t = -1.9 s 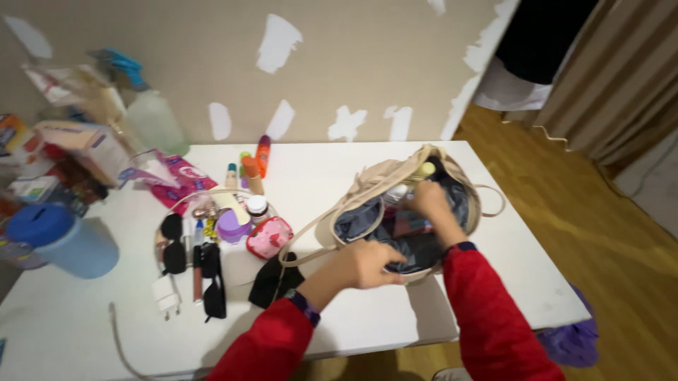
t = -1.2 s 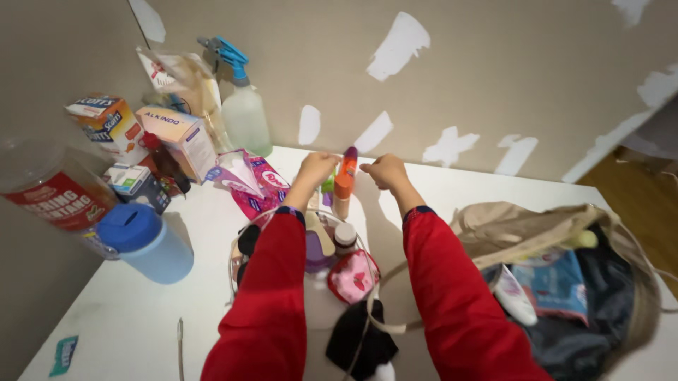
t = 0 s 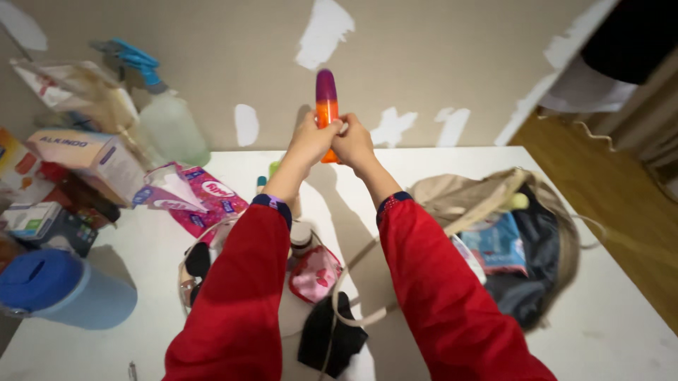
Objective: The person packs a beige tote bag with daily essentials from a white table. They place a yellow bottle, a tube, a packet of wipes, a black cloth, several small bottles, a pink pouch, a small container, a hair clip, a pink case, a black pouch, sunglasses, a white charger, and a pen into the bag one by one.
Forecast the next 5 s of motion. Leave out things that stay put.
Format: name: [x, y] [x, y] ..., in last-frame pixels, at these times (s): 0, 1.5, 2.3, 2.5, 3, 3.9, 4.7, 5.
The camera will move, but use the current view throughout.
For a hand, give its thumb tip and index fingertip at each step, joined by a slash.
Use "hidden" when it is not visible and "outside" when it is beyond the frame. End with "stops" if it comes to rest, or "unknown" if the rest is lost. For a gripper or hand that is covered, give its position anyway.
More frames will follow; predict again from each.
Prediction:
beige tote bag: [498, 241] [469, 251] [479, 255] [480, 251] [488, 234] [497, 246] [494, 262] [494, 262]
orange bottle with purple cap: [327, 114] [565, 219] [472, 223] [469, 228] stops
left hand: [338, 124]/[319, 111] [468, 241]/[485, 235] [495, 274]/[465, 253] [489, 365]/[495, 312] [515, 301]/[523, 299] [535, 361]/[535, 331] [269, 193]/[261, 180] [287, 199]/[271, 180]
right hand: [328, 133]/[338, 123] [540, 220]/[538, 207] [458, 234]/[466, 219] [476, 246]/[494, 226] [554, 218]/[570, 195] [557, 212]/[603, 202] [300, 200]/[294, 166] [289, 198]/[274, 173]

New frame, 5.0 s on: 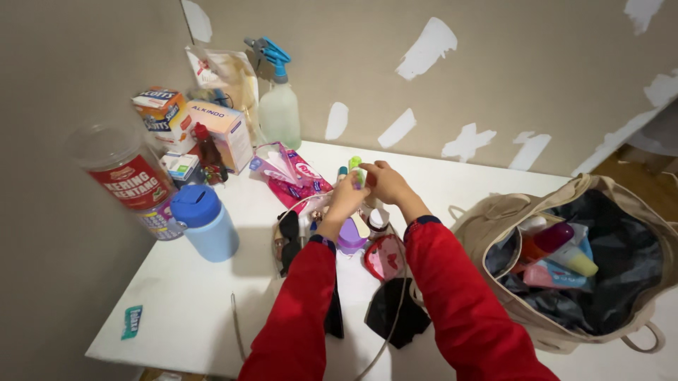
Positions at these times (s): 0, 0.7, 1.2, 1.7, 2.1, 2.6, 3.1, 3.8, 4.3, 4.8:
beige tote bag: [567, 265] [567, 265] [567, 265] [567, 265] [582, 283] [583, 280] [578, 278] [575, 269] [570, 275] [565, 266]
foundation bottle with orange cap: [370, 180] [414, 173] [528, 205] [568, 244] [540, 261] [531, 271] stops
bottle with pale yellow cap: [573, 260] [573, 260] [573, 260] [573, 260] [570, 253] [567, 244] [564, 236] [550, 197] [549, 211] [551, 206]
left hand: [368, 189]/[355, 171] [412, 194]/[403, 165] [519, 223]/[531, 221] [550, 260]/[552, 259] [524, 349]/[524, 322] [518, 328]/[531, 331] [522, 326]/[532, 330] [530, 317]/[542, 321] [527, 318]/[535, 323] [543, 315]/[550, 318]
right hand: [370, 189]/[361, 165] [419, 166]/[434, 153] [564, 188]/[538, 200] [593, 239]/[583, 212] [551, 262]/[548, 241] [537, 270]/[545, 247] [569, 241]/[578, 234] [548, 197]/[557, 185] [541, 217]/[560, 216] [646, 267]/[646, 257]

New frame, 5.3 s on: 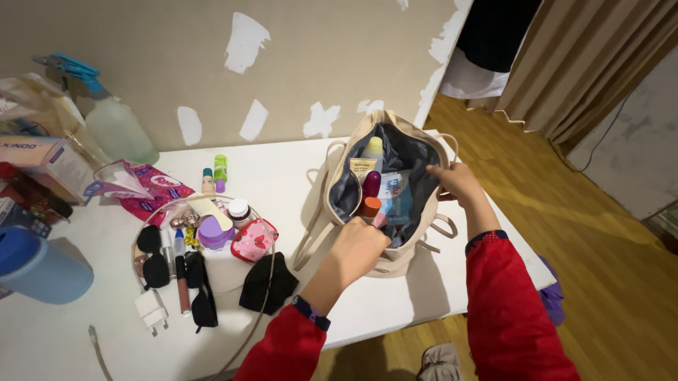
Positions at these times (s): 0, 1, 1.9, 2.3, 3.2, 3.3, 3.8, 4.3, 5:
round purple jar: [215, 231] [215, 231] [206, 222] [229, 202] [372, 212] [364, 217] [359, 220] hidden hidden
left hand: [372, 246]/[378, 248] [209, 183]/[210, 183] [219, 232]/[196, 211] [207, 200]/[214, 196] [370, 264]/[358, 238] [366, 267]/[364, 244] [360, 246]/[366, 246] [363, 247]/[370, 246] [266, 203]/[262, 190]
right hand: [428, 166]/[435, 174] [240, 201]/[247, 172] [233, 216]/[226, 187] [232, 177]/[235, 193] [378, 217]/[371, 196] [374, 223]/[368, 202] [370, 223]/[367, 218] [364, 229]/[355, 224] [285, 186]/[286, 171]

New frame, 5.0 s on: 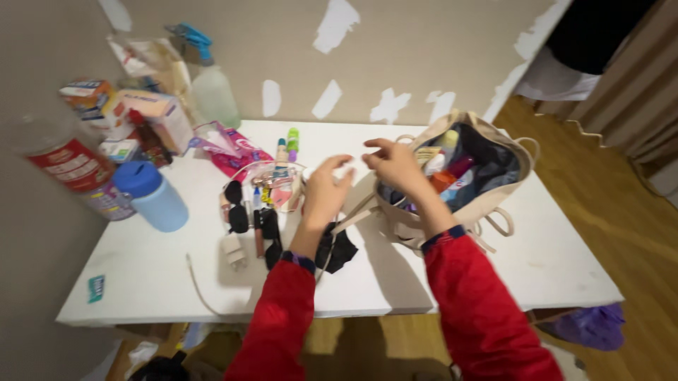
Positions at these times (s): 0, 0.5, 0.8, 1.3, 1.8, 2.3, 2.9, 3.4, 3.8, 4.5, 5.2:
small dark jar with white lid: [312, 177] [312, 175] [314, 176] [403, 142] [446, 198] [425, 185] [422, 187] stops
pink tissue pack: [233, 150] [233, 150] [233, 150] [233, 150] [233, 150] [233, 150] [233, 150] [233, 150] [219, 137] [232, 143] [243, 113]
left hand: [351, 172]/[348, 160] [296, 176]/[300, 178] [303, 180]/[309, 174] [391, 178]/[376, 156] [422, 253]/[427, 257] [436, 237]/[449, 238] [440, 241]/[444, 234] [284, 167]/[286, 162] [204, 147]/[195, 145] [214, 142]/[203, 152] [232, 116]/[221, 109]
right hand: [367, 160]/[367, 147] [306, 188]/[320, 156] [308, 183]/[314, 163] [408, 139]/[414, 125] [448, 203]/[448, 189] [424, 191]/[430, 177] [421, 187]/[429, 180] [313, 168]/[310, 166] [226, 145]/[237, 129] [228, 161]/[247, 127] [252, 105]/[258, 92]

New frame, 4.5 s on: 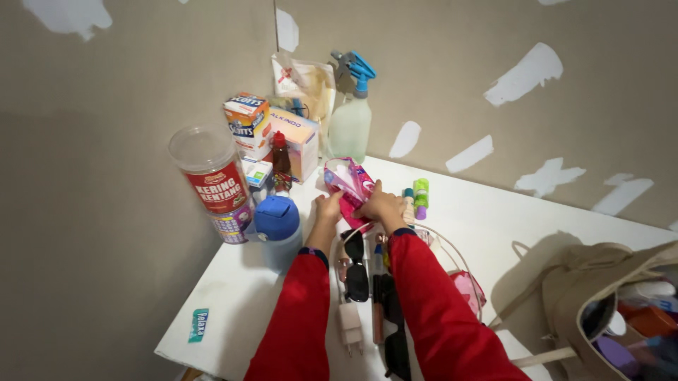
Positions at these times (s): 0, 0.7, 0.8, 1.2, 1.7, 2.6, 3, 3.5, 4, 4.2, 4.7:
beige tote bag: [614, 312] [614, 312] [614, 312] [614, 312] [651, 378] [597, 346] [628, 351] outside outside outside [675, 332]
pink tissue pack: [352, 190] [389, 172] [414, 178] [541, 195] outside outside outside [652, 330] outside outside [614, 283]
left hand: [341, 190]/[323, 194] [380, 178]/[368, 166] [405, 182]/[395, 170] [540, 203]/[524, 181] outside [677, 329]/outside [648, 317]/[649, 301] outside outside outside [625, 331]/[630, 327]
right hand: [353, 217]/[379, 183] [422, 182]/[423, 163] [467, 174]/[452, 173] [584, 227]/[576, 203] outside outside outside outside outside outside outside

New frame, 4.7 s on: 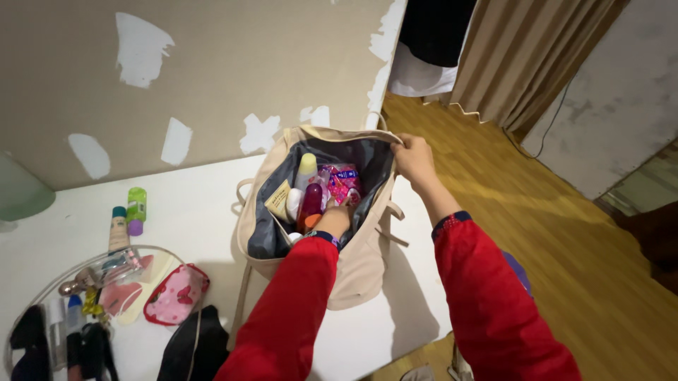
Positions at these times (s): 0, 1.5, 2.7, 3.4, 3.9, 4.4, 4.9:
beige tote bag: [320, 212] [336, 206] [333, 203] [333, 203] [333, 203] [339, 215] [334, 217]
cream tube with teal cap: [119, 231] [119, 231] [99, 230] [70, 176] [259, 61] [328, 169] [300, 221]
left hand: [351, 218]/[357, 212] [279, 175]/[275, 193] [70, 251]/[71, 241] [62, 226]/[39, 200] [298, 218]/[295, 194] [319, 282]/[315, 278] [306, 264]/[315, 268]
right hand: [395, 144]/[392, 140] [391, 215]/[394, 230] [94, 237]/[97, 229] [73, 199]/[86, 180] [275, 74]/[281, 53] [339, 157]/[336, 147] [309, 211]/[306, 203]

